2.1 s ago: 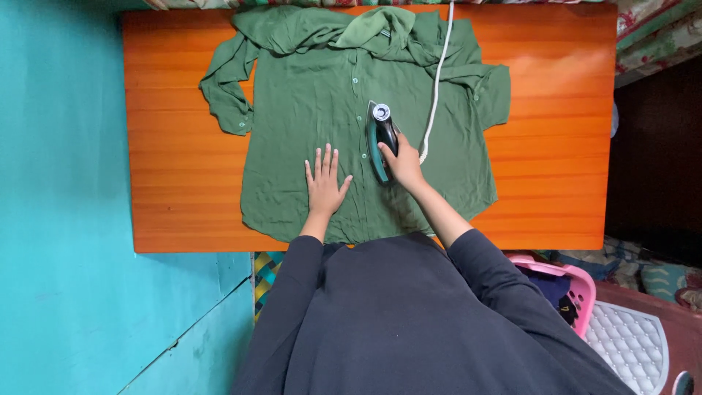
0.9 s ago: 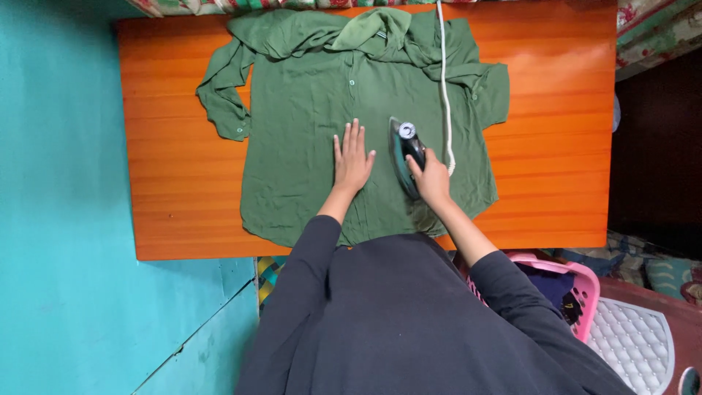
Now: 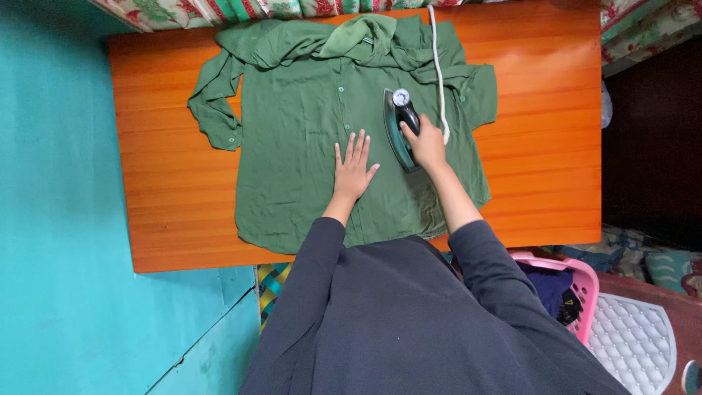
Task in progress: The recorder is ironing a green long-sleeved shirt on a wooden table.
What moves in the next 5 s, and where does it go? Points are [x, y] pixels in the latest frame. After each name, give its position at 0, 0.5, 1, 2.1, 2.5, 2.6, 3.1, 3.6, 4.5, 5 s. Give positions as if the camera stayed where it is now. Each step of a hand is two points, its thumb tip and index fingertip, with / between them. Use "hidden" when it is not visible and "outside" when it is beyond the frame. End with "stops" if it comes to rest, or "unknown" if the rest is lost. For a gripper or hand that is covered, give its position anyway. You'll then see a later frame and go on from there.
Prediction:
black and teal clothes iron: [404, 129] [433, 119] [431, 114] [425, 110] [451, 147] [457, 142] [455, 122] [462, 173] stops
right hand: [401, 122]/[416, 122] [433, 113]/[450, 116] [430, 107]/[446, 112] [427, 102]/[441, 106] [451, 145]/[465, 143] [459, 138]/[471, 136] [460, 116]/[472, 120] [464, 172]/[473, 170] [540, 96]/[546, 96] [461, 178]/[477, 166]

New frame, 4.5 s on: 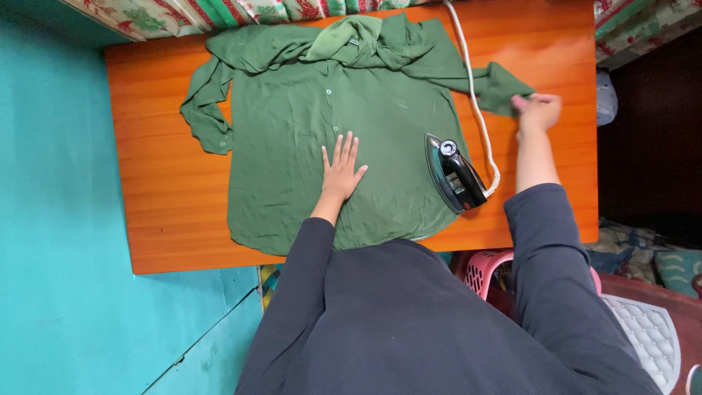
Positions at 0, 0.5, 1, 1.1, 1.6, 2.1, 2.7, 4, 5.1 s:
black and teal clothes iron: [455, 173] [452, 170] [447, 134] [450, 118] [453, 123] [461, 162] [449, 106] [431, 162] [433, 165]
left hand: [367, 166]/[356, 136] [366, 164]/[355, 135] [372, 176]/[360, 147] [373, 177]/[361, 147] [373, 176]/[361, 147] [349, 188]/[337, 162] [294, 197]/[274, 182] stops
right hand: [533, 94]/[539, 93] [451, 176]/[468, 164] [448, 122]/[465, 124] [449, 107]/[467, 109] [454, 110]/[471, 115] [461, 152]/[477, 159] [447, 91]/[464, 94] [477, 176]/[484, 180] [432, 156]/[451, 161]

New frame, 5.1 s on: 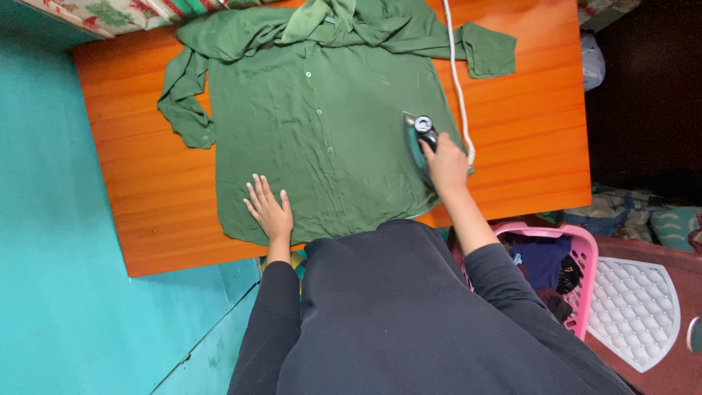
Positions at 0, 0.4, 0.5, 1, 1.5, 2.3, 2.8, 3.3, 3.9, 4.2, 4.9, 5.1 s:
black and teal clothes iron: [423, 148] [444, 123] [448, 117] [429, 164] [387, 166] [380, 176] [381, 178] [396, 200] [418, 201] [399, 208] [435, 189] [443, 180]
right hand: [422, 139]/[441, 143] [445, 112]/[464, 117] [447, 104]/[468, 108] [424, 170]/[432, 157] [383, 171]/[388, 157] [370, 176]/[378, 164] [377, 181]/[385, 171] [393, 215]/[394, 201] [419, 218]/[416, 202] [402, 223]/[397, 207] [439, 205]/[435, 187] [448, 196]/[446, 181]

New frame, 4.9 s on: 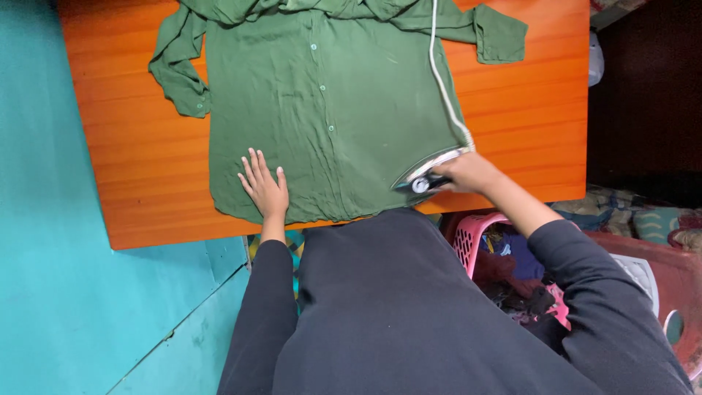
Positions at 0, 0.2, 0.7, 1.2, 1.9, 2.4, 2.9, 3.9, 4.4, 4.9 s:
black and teal clothes iron: [433, 176] [442, 167] [393, 194] [392, 195] [389, 191] [385, 151] [396, 189] [368, 149] [355, 135] [355, 146]
left hand: [279, 168]/[257, 150] [279, 167]/[257, 149] [279, 168]/[258, 150] [279, 168]/[257, 151] [280, 169]/[258, 152] [281, 171]/[258, 154] [281, 171]/[259, 154] [351, 208]/[327, 167] stops
right hand: [437, 191]/[434, 172] [447, 183]/[446, 167] [399, 210]/[397, 193] [398, 209]/[393, 194] [396, 205]/[391, 190] [382, 163]/[385, 147] [399, 205]/[398, 190] [365, 146]/[375, 141] [350, 130]/[362, 131] [349, 142]/[363, 140]

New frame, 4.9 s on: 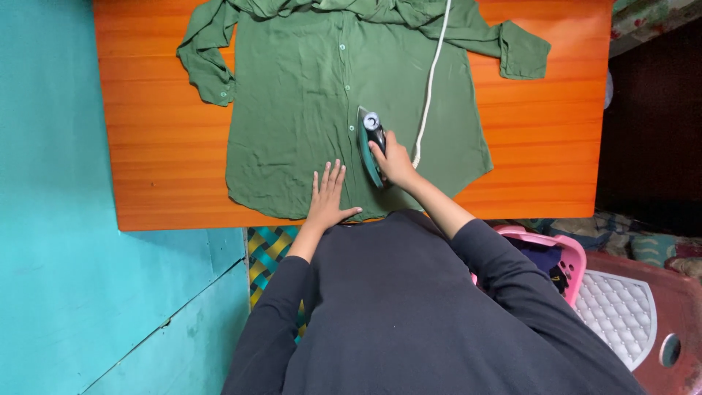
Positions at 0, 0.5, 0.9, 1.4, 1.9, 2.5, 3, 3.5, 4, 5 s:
black and teal clothes iron: [374, 147] [408, 188] [430, 188] [471, 141] [467, 126] [458, 127] [459, 75] [458, 145] [426, 135] [393, 64]
left hand: [362, 210]/[342, 165] [339, 176]/[341, 158] [379, 178]/[373, 146] [381, 185]/[374, 151] [380, 185]/[374, 151] [341, 175]/[321, 146] [309, 172]/[283, 151] [309, 169]/[284, 149] [309, 172]/[284, 151] [308, 176]/[285, 155]
right hand: [370, 143]/[382, 142] [397, 200]/[408, 183] [421, 204]/[431, 184] [464, 127]/[485, 132] [458, 112]/[478, 121] [460, 121]/[478, 111] [462, 62]/[480, 43] [458, 144]/[470, 122] [429, 131]/[437, 111] [386, 52]/[401, 32]

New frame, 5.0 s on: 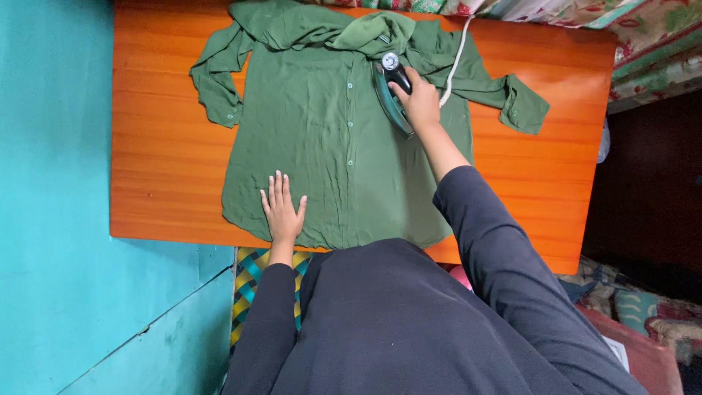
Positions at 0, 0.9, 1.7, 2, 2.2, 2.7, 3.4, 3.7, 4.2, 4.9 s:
black and teal clothes iron: [395, 94] [378, 170] [421, 167] [431, 129] [431, 110] [420, 137] [451, 147] [464, 111] [462, 154] [397, 224]
right hand: [390, 83]/[405, 66] [377, 169]/[392, 161] [426, 166]/[442, 163] [434, 120]/[451, 120] [434, 98]/[451, 99] [422, 131]/[438, 130] [452, 142]/[468, 144] [471, 98]/[487, 103] [468, 149]/[483, 149] [403, 238]/[400, 221]

